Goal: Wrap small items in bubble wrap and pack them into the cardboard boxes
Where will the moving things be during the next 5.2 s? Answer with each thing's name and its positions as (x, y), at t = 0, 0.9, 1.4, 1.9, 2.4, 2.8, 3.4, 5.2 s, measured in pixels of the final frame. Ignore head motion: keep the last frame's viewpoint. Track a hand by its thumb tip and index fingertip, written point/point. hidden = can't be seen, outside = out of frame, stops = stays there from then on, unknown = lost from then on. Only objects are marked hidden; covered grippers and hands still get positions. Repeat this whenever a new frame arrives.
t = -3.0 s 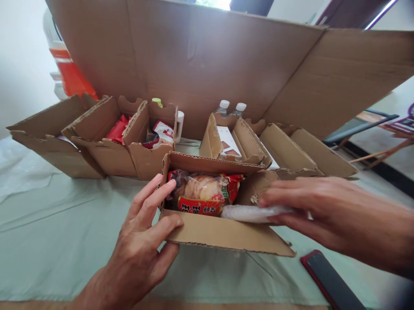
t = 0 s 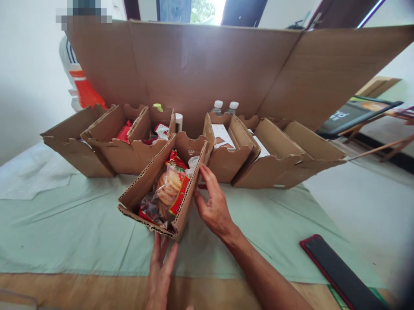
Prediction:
bubble wrap piece: (193, 164) (196, 131) stops
cardboard box with rice cracker pack: (166, 189) (191, 144) stops
cardboard box with maroon and white pouch: (153, 133) (153, 133) (153, 133) (153, 133) (157, 145) (161, 144) (200, 211) (224, 172)
left hand: (190, 274)/(164, 225) (203, 202)/(202, 182) (191, 287)/(208, 264) (191, 285)/(203, 265) (184, 274)/(193, 256) (177, 265)/(184, 250) (107, 252)/(93, 223) (159, 234)/(164, 214)
right hand: (197, 191)/(199, 164) (205, 188)/(201, 183) (201, 166)/(201, 152) (200, 151)/(197, 142) (153, 154)/(152, 146) (152, 152)/(149, 152) (261, 262)/(253, 231) unknown

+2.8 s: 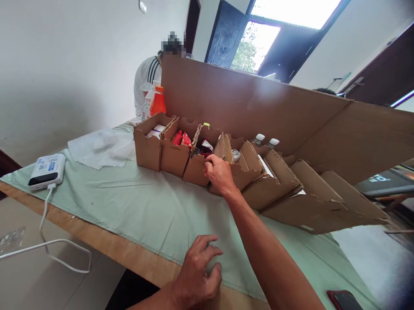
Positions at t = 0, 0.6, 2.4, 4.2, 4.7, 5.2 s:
cardboard box with maroon and white pouch: (204, 158) (229, 228) (245, 200) stops
bubble wrap sheet: hidden hidden hidden (116, 147) (125, 158) (167, 236)
left hand: (213, 267)/(223, 255) (164, 233)/(159, 206) (197, 234)/(202, 218) (120, 149)/(119, 145) (117, 160)/(122, 159) (172, 227)/(178, 212)
right hand: (206, 164)/(201, 163) (310, 281)/(303, 254) unknown

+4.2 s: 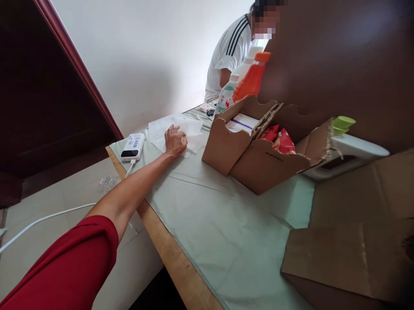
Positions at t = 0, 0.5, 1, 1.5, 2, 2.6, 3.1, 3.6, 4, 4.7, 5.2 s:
bubble wrap sheet: (184, 138) (195, 157) outside outside outside outside outside outside (253, 278) (254, 289) (247, 296)
left hand: (187, 140)/(187, 136) (185, 159)/(192, 158) outside/(269, 289) outside/(249, 276) (264, 299)/(274, 275) outside (237, 293)/(242, 300) outside/(286, 296) (232, 287)/(245, 270) (229, 302)/(247, 295) (231, 306)/(247, 296)

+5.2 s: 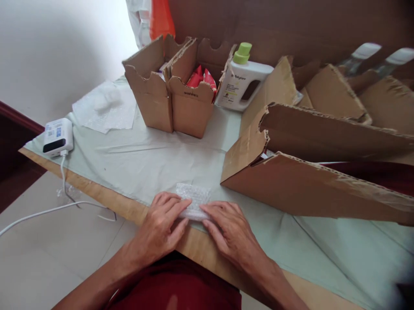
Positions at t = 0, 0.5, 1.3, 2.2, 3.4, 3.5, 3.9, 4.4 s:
cardboard box with maroon and white pouch: (320, 168) (320, 168) (320, 168) (343, 174) (358, 198) (320, 205) (213, 164) (208, 149)
bubble wrap sheet: (193, 202) (191, 193) hidden (365, 186) (322, 211) (292, 222) (222, 172) (223, 153)
left hand: (185, 214)/(193, 202) (174, 204)/(170, 184) (319, 190)/(390, 168) (282, 192)/(340, 172) (271, 204)/(239, 146) (251, 221)/(225, 169) (190, 215)/(163, 181) (198, 212)/(171, 176)
right hand: (208, 215)/(200, 209) (205, 198)/(198, 194) outside outside/(409, 176) (369, 236)/(352, 218) (344, 246)/(329, 229) (254, 166)/(264, 135) (252, 146)/(272, 116)

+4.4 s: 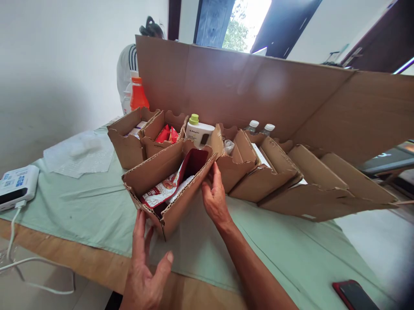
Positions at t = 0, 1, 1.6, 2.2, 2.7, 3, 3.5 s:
cardboard box with maroon and white pouch: (171, 185) (193, 173) (199, 151) (196, 148) stops
bubble wrap sheet: (182, 188) (200, 177) (205, 147) stops
cardboard box with red snack bags: (164, 133) (164, 133) (164, 133) (164, 133) (153, 159) (180, 216) (185, 218)
left hand: (164, 243)/(140, 212) (191, 248)/(181, 208) (208, 196)/(196, 171) (144, 233)/(151, 220) (119, 225)/(115, 209) (124, 233)/(110, 212) (150, 226)/(139, 207)
right hand: (203, 181)/(212, 160) (200, 193)/(200, 184) (204, 194)/(204, 187) (172, 167)/(175, 150) (161, 176)/(157, 177) (234, 237)/(229, 224) (202, 272)/(208, 246)

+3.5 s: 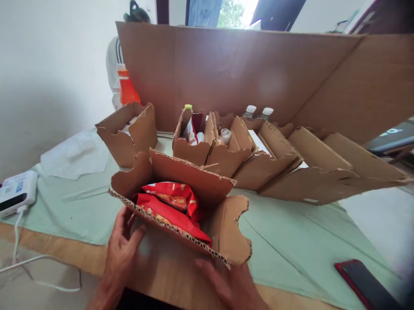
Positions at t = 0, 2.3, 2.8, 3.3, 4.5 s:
cardboard box with red snack bags: (181, 211) (243, 183) stops
long bubble wrap sheet: hidden (55, 139) (162, 240) (202, 252) (208, 238)
left hand: (147, 221)/(137, 203) (48, 137)/(61, 139) (130, 214)/(131, 209) (158, 235)/(164, 233) (154, 217)/(155, 193)

